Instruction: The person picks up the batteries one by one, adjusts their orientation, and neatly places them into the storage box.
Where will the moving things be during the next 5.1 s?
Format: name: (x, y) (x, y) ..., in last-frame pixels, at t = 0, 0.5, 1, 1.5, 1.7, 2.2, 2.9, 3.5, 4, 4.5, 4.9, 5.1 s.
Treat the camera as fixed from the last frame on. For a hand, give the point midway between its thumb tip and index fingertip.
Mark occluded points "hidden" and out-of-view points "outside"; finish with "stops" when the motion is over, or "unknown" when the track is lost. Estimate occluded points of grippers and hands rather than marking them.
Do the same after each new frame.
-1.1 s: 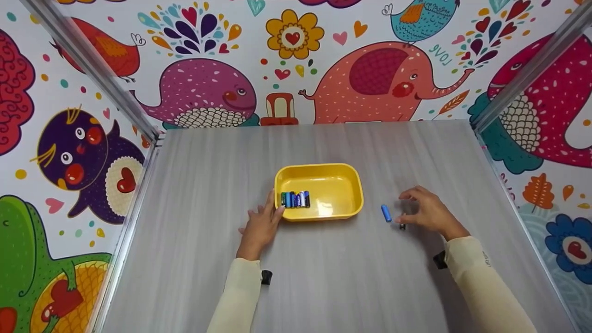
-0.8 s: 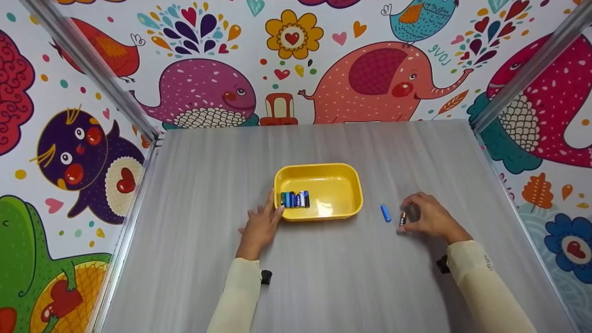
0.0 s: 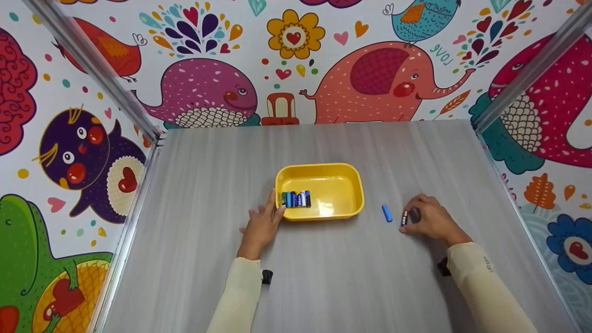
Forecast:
black and silver battery: (404, 218) (404, 216) (398, 209) (384, 195) (376, 190) (354, 181) (325, 182) (316, 191) (313, 195) stops
right hand: (402, 227) (402, 226) (397, 218) (382, 203) (374, 199) (352, 188) (322, 189) (314, 199) (311, 202) stops

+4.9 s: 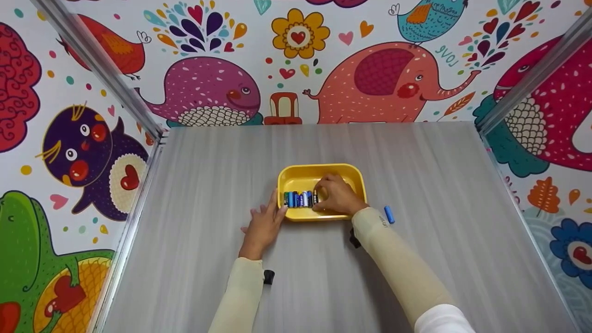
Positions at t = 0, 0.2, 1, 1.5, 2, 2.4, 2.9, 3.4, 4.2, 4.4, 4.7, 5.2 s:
blue battery: (389, 215) (389, 215) (389, 215) (389, 215) (389, 215) (389, 214) (388, 213) (386, 206) (352, 186) (341, 186) (327, 191) (322, 194)
right hand: (312, 205) (312, 205) (336, 186) (376, 196) (386, 218) (386, 221) (385, 221) (383, 213) (348, 192) (337, 193) (324, 198) (318, 201)

